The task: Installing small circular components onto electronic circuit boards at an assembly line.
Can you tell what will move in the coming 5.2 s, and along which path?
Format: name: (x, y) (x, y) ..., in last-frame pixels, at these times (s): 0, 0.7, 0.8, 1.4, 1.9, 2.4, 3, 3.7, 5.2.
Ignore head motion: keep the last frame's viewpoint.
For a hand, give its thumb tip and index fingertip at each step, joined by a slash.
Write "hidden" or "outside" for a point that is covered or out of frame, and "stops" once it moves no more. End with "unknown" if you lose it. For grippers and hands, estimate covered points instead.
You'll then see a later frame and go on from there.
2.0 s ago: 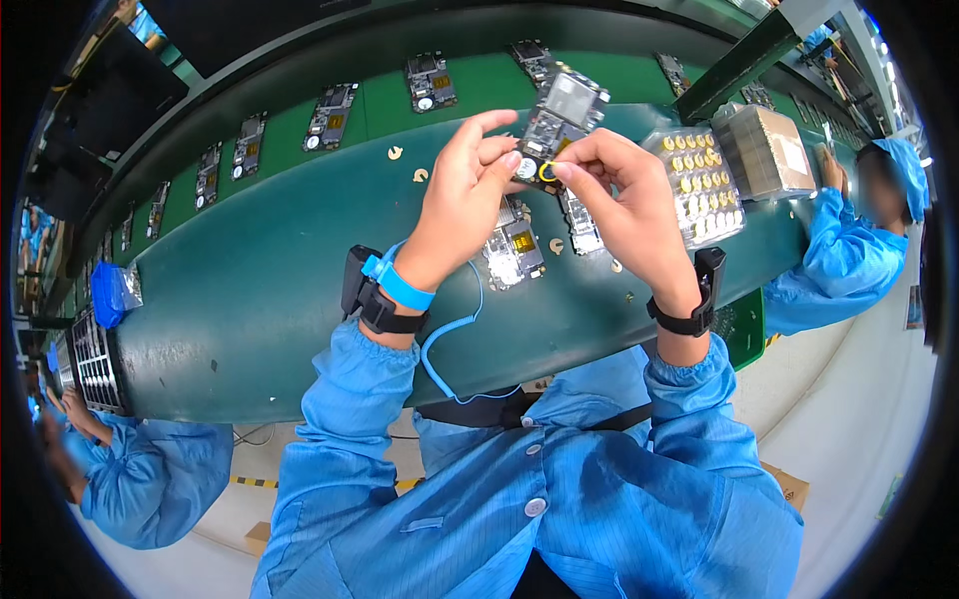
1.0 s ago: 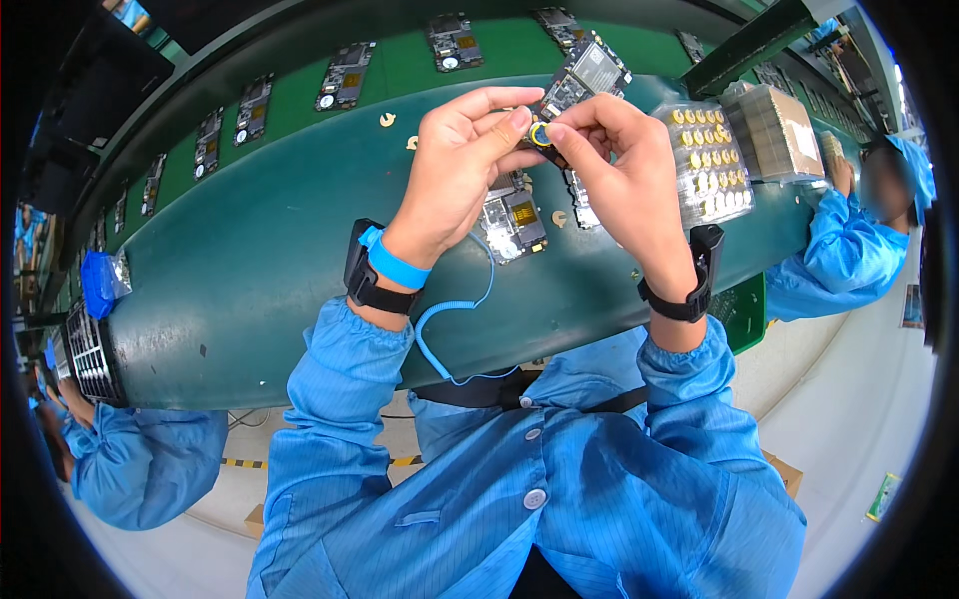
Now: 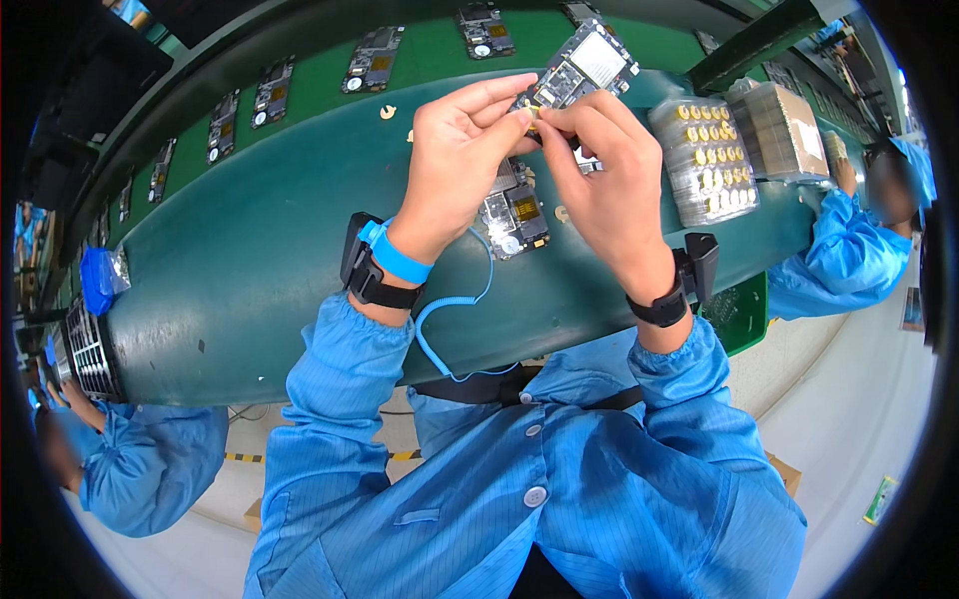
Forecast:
dark circuit board with metal shield: (578, 78) (544, 66) (540, 66) (544, 61) (600, 23) (591, 21) (647, 9) stops
dark circuit board with metal shield: (484, 30) (484, 30) (484, 30) (484, 30) (484, 30) (484, 30) (523, 17) (471, 75) (496, 50)
small yellow ring: (533, 117) (502, 111) (500, 109) (488, 107) (575, 59) (607, 45) (661, 27) stops
left hand: (530, 112)/(535, 75) (510, 111)/(509, 73) (514, 109)/(510, 72) (505, 110)/(504, 72) (504, 120)/(483, 71) (500, 130)/(507, 109) (476, 113)/(482, 105) (416, 104)/(417, 74) (440, 121)/(460, 122)
right hand: (550, 130)/(553, 123) (540, 135)/(529, 112) (545, 133)/(537, 104) (564, 120)/(569, 129) (621, 55)/(623, 67) (598, 38)/(612, 31) (502, 59)/(513, 48) (671, 159)/(678, 138) (697, 135)/(699, 134)

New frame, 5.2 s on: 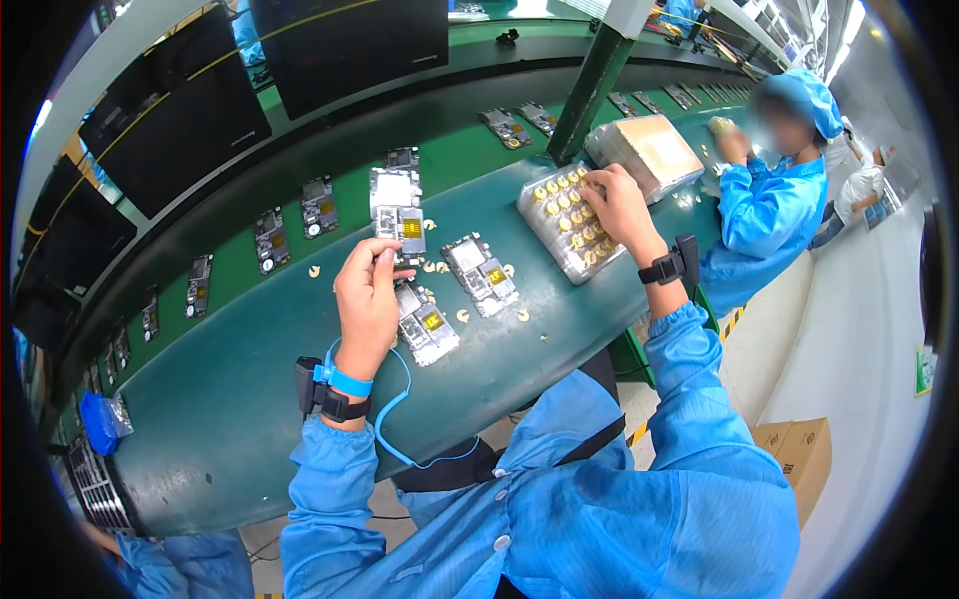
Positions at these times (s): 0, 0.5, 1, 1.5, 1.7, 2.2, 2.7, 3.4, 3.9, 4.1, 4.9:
dark circuit board with metal shield: (397, 214) (390, 241) (446, 219) (473, 229) (479, 231) (488, 232) (498, 237) (459, 227) (394, 254) (381, 268) (337, 286)
small yellow ring: hidden (538, 189) (408, 255) (428, 273) (426, 270) (425, 270) (431, 278) (415, 268) (436, 259) (438, 257) (429, 251)
left hand: (388, 248)/(401, 245) (416, 265)/(424, 269) (403, 266)/(406, 265) (412, 275)/(412, 275) (417, 278)/(418, 278) (419, 278)/(420, 273) (421, 280)/(424, 277) (411, 279)/(410, 276) (425, 270)/(426, 267) (429, 269)/(436, 264) (415, 276)/(417, 246)
right hand: (588, 188)/(591, 185) (547, 185)/(546, 195) (418, 259)/(417, 261) (449, 281)/(448, 273) (443, 281)/(449, 281) (443, 279)/(445, 272) (453, 281)/(451, 275) (440, 280)/(443, 268) (455, 266)/(455, 252) (452, 267)/(450, 258) (439, 251)/(440, 248)

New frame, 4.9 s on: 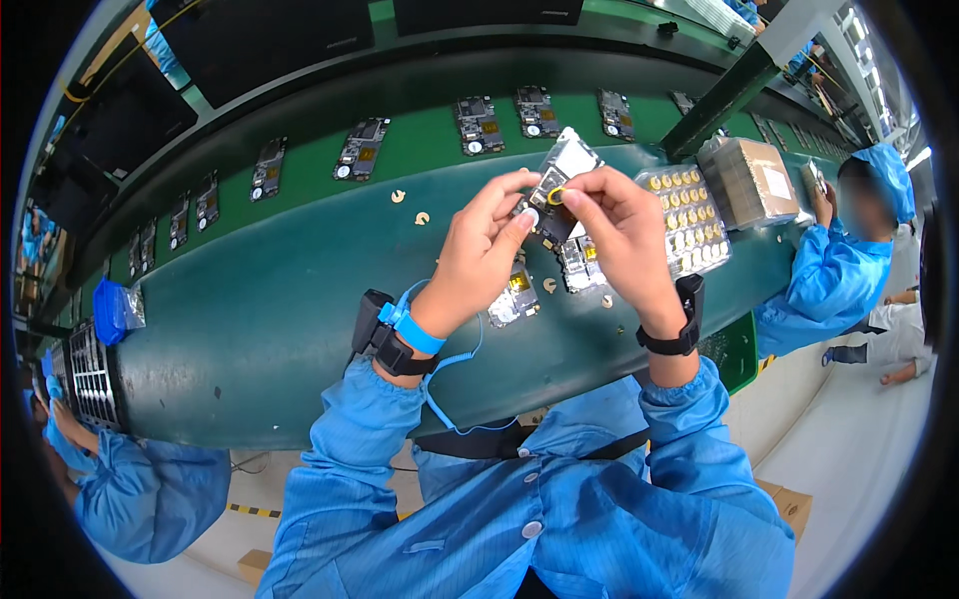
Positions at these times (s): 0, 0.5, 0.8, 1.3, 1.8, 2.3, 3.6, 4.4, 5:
dark circuit board with metal shield: (559, 181) (484, 184) (444, 193) (397, 209) (353, 221) (328, 227) (231, 253) (372, 133) (289, 141)
dark circuit board with metal shield: (478, 124) (478, 124) (478, 124) (478, 124) (478, 124) (478, 124) (478, 124) (478, 124) (475, 85)
small yellow ring: (556, 195) (513, 206) (503, 208) (490, 209) (477, 211) (465, 214) (435, 208) (467, 145) (503, 124)
left hand: (533, 215)/(540, 187) (493, 202)/(508, 171) (479, 207)/(494, 171) (469, 211)/(481, 172) (453, 216)/(465, 174) (442, 222)/(453, 181) (398, 219)/(406, 174) (383, 213)/(386, 189) (378, 228)/(391, 216)
right hand: (568, 198)/(566, 197) (523, 208)/(529, 206) (508, 209)/(514, 208) (489, 217)/(499, 212) (474, 218)/(483, 213) (461, 224)/(470, 222) (466, 218)/(484, 215) (475, 129)/(492, 128) (499, 101)/(513, 87)

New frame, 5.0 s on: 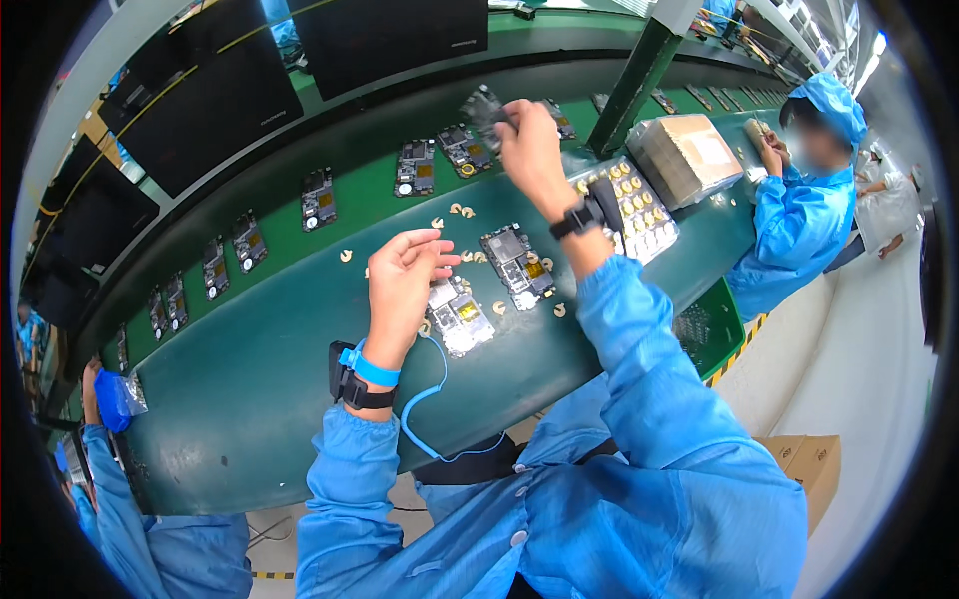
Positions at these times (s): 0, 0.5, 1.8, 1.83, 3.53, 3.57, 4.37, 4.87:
dark circuit board with metal shield: (487, 115) (445, 205) (413, 205) (414, 207) (426, 201) (429, 202) (447, 199) (462, 259)
clear plastic tray: (634, 211) (634, 211) (619, 210) (619, 214) (774, 316) (760, 320) hidden hidden
left hand: (434, 241)/(440, 231) (434, 244)/(442, 224) (398, 241)/(407, 217) (398, 243)/(406, 219) (373, 232)/(372, 198) (371, 232)/(371, 198) (404, 249)/(410, 212) (452, 289)/(468, 292)
right hand: (503, 126)/(512, 113) (583, 197)/(592, 185) (614, 249)/(622, 233) (616, 250)/(624, 235) (808, 319)/(797, 319) (791, 318)/(779, 319) (624, 227)/(624, 219) (502, 276)/(495, 273)

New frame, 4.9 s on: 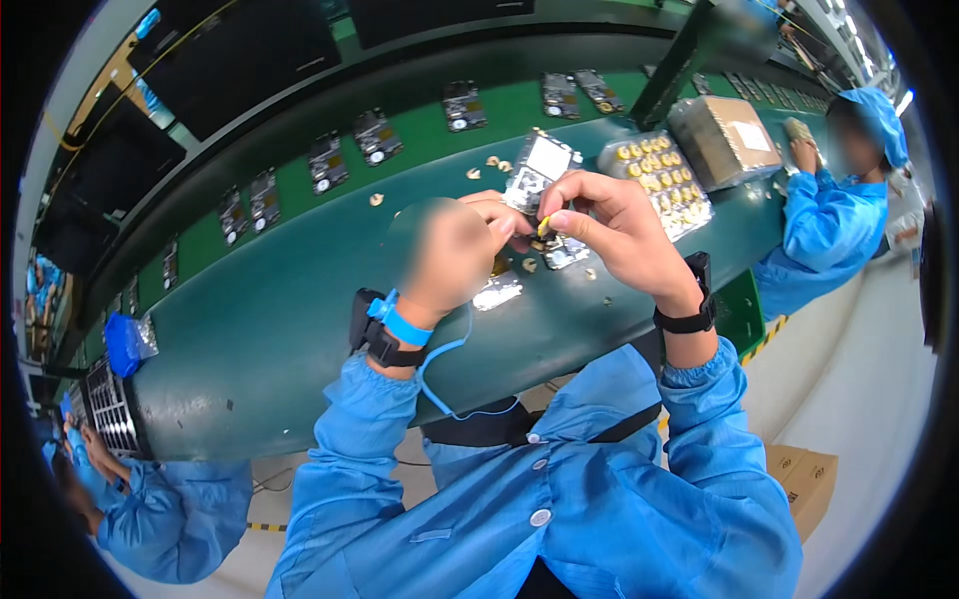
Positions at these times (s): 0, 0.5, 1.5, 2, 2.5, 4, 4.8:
dark circuit board with metal shield: (536, 177) (489, 169) (443, 170) (449, 192) (439, 205) (405, 207) (385, 220)
small yellow ring: (545, 225) (483, 205) (457, 203) (455, 216) (432, 240) (389, 255) (365, 269)
left hand: (512, 221)/(525, 229) (492, 202)/(501, 200) (473, 202)/(488, 197) (469, 209)/(483, 206) (455, 216)/(475, 219) (425, 223)/(443, 179) (420, 238)/(425, 187)
right hand: (559, 214)/(553, 212) (518, 205)/(516, 191) (501, 213)/(504, 201) (528, 208)/(538, 200) (491, 230)/(483, 218) (452, 223)/(466, 220) (439, 238)/(449, 232)

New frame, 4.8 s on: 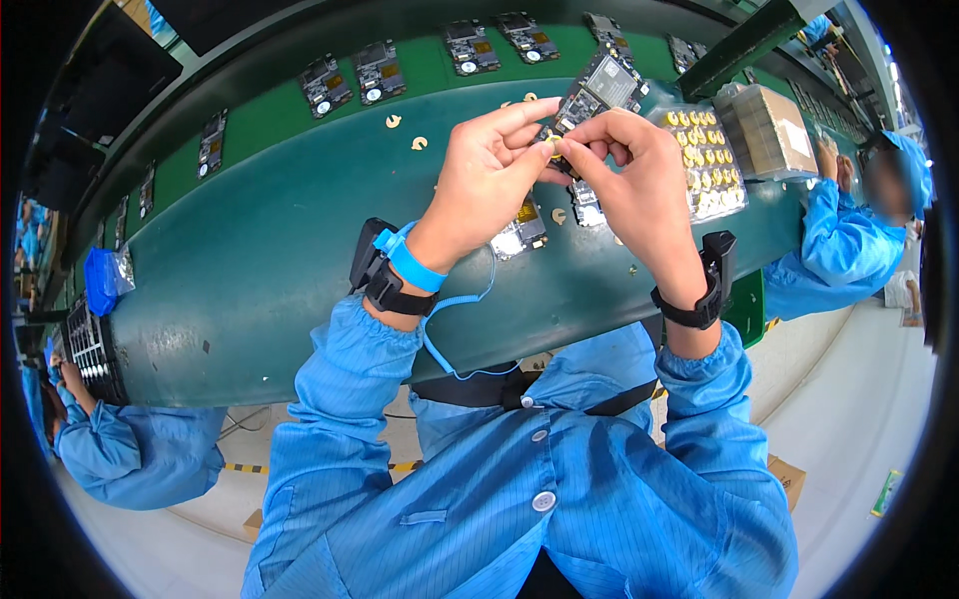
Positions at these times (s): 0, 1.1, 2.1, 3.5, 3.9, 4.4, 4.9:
dark circuit board with metal shield: (596, 100) (551, 95) (355, 56) (357, 71) stops
dark circuit board with metal shield: (379, 72) (379, 72) hidden (501, 78) (475, 76) (494, 90) (485, 100)
small yellow ring: (553, 145) (508, 137) (337, 102) (348, 96) stops
small yellow ring: hidden hidden hidden hidden hidden (517, 137) (497, 149)
left hand: (555, 143)/(561, 97) (523, 130)/(527, 101) (409, 108)/(381, 76) (476, 123)/(486, 107) (462, 123)/(465, 93) (505, 148)/(509, 141) (484, 152)/(490, 149)
right hand: (573, 147)/(581, 144) (565, 139)/(573, 166) (393, 83)/(407, 95) (639, 119)/(654, 108) (680, 156)/(683, 150) (536, 138)/(522, 138) (517, 157)/(516, 147)

